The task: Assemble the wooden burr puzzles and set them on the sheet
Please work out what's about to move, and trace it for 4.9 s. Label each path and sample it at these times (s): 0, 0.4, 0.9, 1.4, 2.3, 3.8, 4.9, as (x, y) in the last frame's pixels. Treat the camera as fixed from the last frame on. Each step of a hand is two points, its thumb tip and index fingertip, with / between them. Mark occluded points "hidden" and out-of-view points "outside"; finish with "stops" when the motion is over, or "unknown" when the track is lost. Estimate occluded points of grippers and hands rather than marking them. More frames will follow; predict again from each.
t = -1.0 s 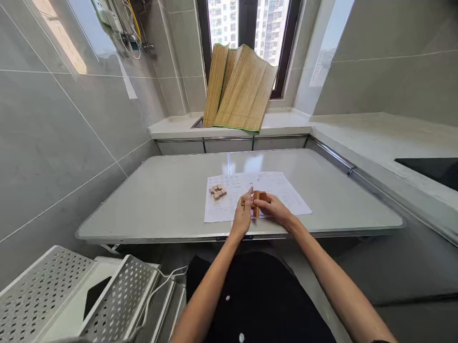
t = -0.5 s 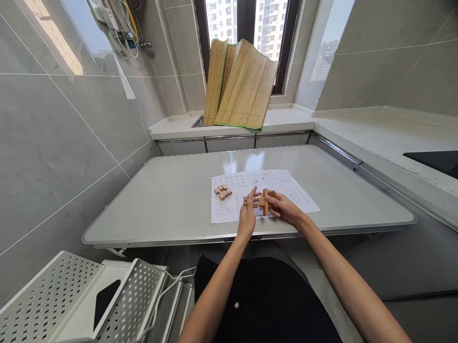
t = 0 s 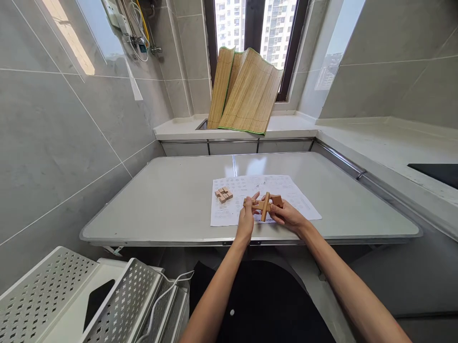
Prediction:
reddish-brown notched wooden plank: (258, 206) (254, 202) (232, 194) (218, 215) (217, 219) (215, 215) (215, 215)
reddish-brown slotted wooden plank: (266, 207) (261, 204) (261, 201) (236, 210) (223, 213) stops
reddish-brown notched wooden plank: (276, 201) (272, 199) (272, 199) hidden hidden (230, 212) (230, 212)
left hand: (249, 196)/(259, 193) (242, 194)/(256, 189) (221, 190)/(236, 187) (220, 196)/(220, 209) (216, 202)/(209, 205) (207, 206)/(207, 208) (209, 205)/(208, 208)
right hand: (269, 205)/(262, 203) (264, 201)/(258, 200) (261, 198)/(256, 198) (234, 205)/(243, 210) (224, 200)/(230, 204) (258, 206)/(260, 216) (259, 208)/(260, 217)

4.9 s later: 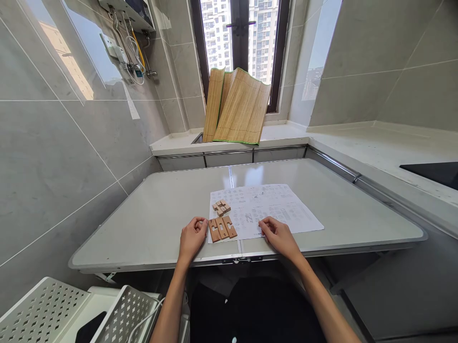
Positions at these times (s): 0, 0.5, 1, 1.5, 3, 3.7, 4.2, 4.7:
small pale notched wooden block: (219, 207) (219, 207) (219, 207) (219, 207) (219, 205) (220, 205) (231, 203) (255, 229)
small pale notched wooden block: (222, 210) (222, 210) (222, 210) (222, 210) hidden hidden (234, 205) (260, 229)
small pale notched wooden block: (225, 209) (225, 209) (225, 209) (225, 209) hidden hidden (237, 204) (263, 228)
left hand: (207, 221)/(207, 224) (206, 221)/(206, 224) (207, 221)/(207, 224) (207, 220)/(207, 224) (227, 206)/(226, 201) (231, 207)/(228, 200) (241, 208)/(239, 197) (269, 237)/(270, 224)

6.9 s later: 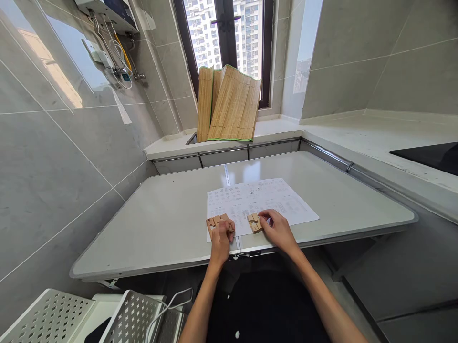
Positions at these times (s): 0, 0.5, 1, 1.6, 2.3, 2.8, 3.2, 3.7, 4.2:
small pale notched wooden block: (228, 229) (224, 224) (230, 222) (237, 219) (239, 218) (244, 220) (245, 221) (246, 224) (247, 226)
right hand: (262, 217)/(258, 217) (255, 222)/(255, 219) (251, 229)/(255, 226) (253, 226)/(254, 222) (259, 219)/(256, 220) (257, 224)/(255, 218) (255, 229)/(258, 215) (254, 231)/(257, 213) (254, 231)/(250, 214)

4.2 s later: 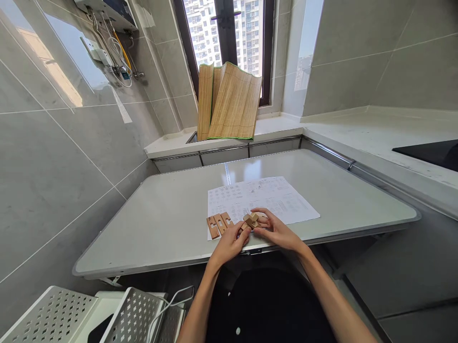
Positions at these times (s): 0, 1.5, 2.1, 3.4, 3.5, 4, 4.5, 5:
small pale notched wooden block: (247, 224) (254, 230) (251, 231) (247, 230) stops
small pale notched wooden block: (253, 220) (251, 223) (248, 225) (246, 225) stops
small pale notched wooden block: hidden hidden hidden (259, 216) (262, 217) (263, 212) (260, 217) (251, 223)
left hand: (251, 227)/(249, 237) (261, 244)/(248, 219) (260, 242)/(250, 223) (258, 238)/(245, 223) stops
right hand: (255, 229)/(250, 213) (257, 223)/(251, 217) (254, 228)/(251, 222) (264, 213)/(264, 212) (262, 215)/(262, 212) (260, 217)/(258, 209) (257, 218)/(257, 220) (254, 223)/(255, 223)

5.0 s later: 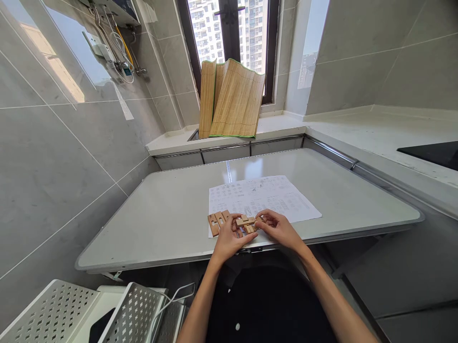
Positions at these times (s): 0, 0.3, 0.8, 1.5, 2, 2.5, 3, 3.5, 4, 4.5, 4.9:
small pale notched wooden block: (248, 227) (248, 227) (249, 228) (251, 230) (251, 229) (253, 229) (253, 225) (280, 186) (285, 185) stops
small pale notched wooden block: (245, 221) (245, 222) (247, 223) (249, 224) (246, 222) (248, 227) (248, 223) (278, 186) (283, 185) stops
small pale notched wooden block: (253, 221) (253, 220) (253, 222) (253, 224) (252, 222) (253, 225) (254, 224) (282, 187) (286, 186) stops
left hand: (258, 235)/(245, 219) (258, 237)/(244, 218) (259, 239)/(246, 220) (261, 241)/(249, 222) (260, 240)/(247, 220) (261, 243)/(250, 219) (260, 240)/(249, 213) (256, 234)/(254, 225) stops
right hand: (255, 221)/(257, 221) (255, 224)/(254, 221) (254, 226)/(254, 222) (255, 230)/(253, 225) (257, 221)/(252, 219) (256, 223)/(263, 234) (259, 219)/(265, 231) (285, 185)/(287, 194) (288, 182)/(294, 190) (282, 197)/(286, 206) (270, 212)/(277, 221)

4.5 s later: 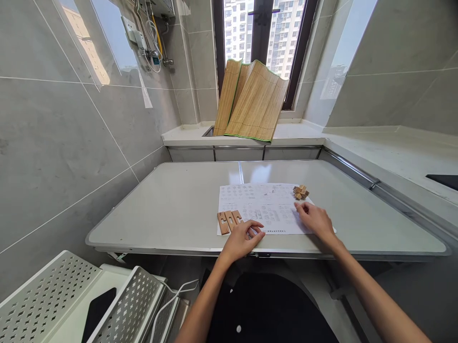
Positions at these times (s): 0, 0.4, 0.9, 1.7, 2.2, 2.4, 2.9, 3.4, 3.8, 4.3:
right hand: (295, 204)/(298, 214) (283, 217)/(288, 228) (286, 215)/(289, 227) stops

